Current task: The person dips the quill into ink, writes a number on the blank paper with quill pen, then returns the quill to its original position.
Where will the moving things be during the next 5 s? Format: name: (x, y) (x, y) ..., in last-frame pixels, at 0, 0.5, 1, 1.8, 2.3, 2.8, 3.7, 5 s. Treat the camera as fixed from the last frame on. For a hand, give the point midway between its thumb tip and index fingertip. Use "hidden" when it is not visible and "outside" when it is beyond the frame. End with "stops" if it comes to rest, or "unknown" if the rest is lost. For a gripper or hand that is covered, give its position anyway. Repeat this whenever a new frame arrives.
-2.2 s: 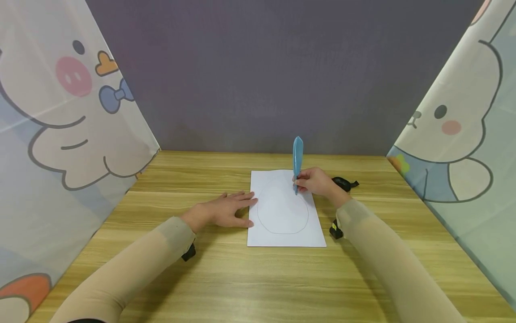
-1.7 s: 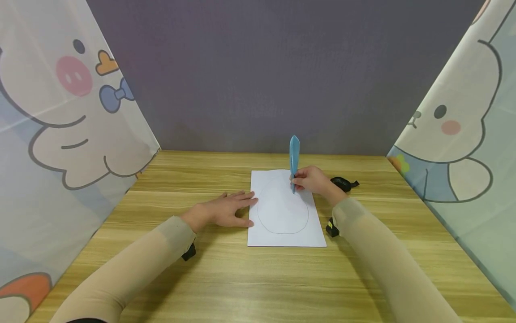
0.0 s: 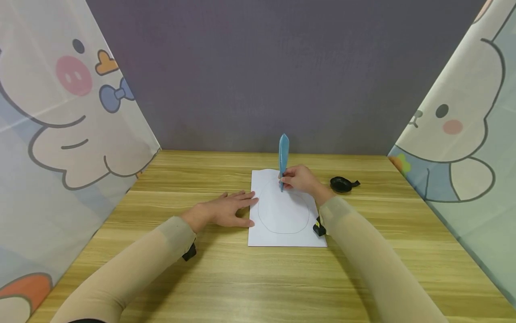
blue feather quill pen: (283, 161) (279, 162) (275, 163) (268, 164) (264, 165) (260, 166) (261, 166) (309, 170)
right hand: (280, 180) (277, 180) (272, 181) (265, 182) (261, 184) (257, 186) (258, 185) (304, 188)

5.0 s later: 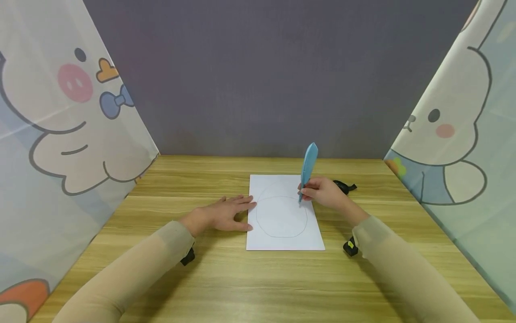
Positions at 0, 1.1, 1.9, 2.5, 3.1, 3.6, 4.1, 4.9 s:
blue feather quill pen: (306, 173) (327, 173) (333, 174) (336, 189) (343, 194) (362, 199) (361, 204) (360, 207)
right hand: (302, 191) (323, 187) (330, 186) (332, 184) (344, 182) (363, 190) (362, 199) (361, 201)

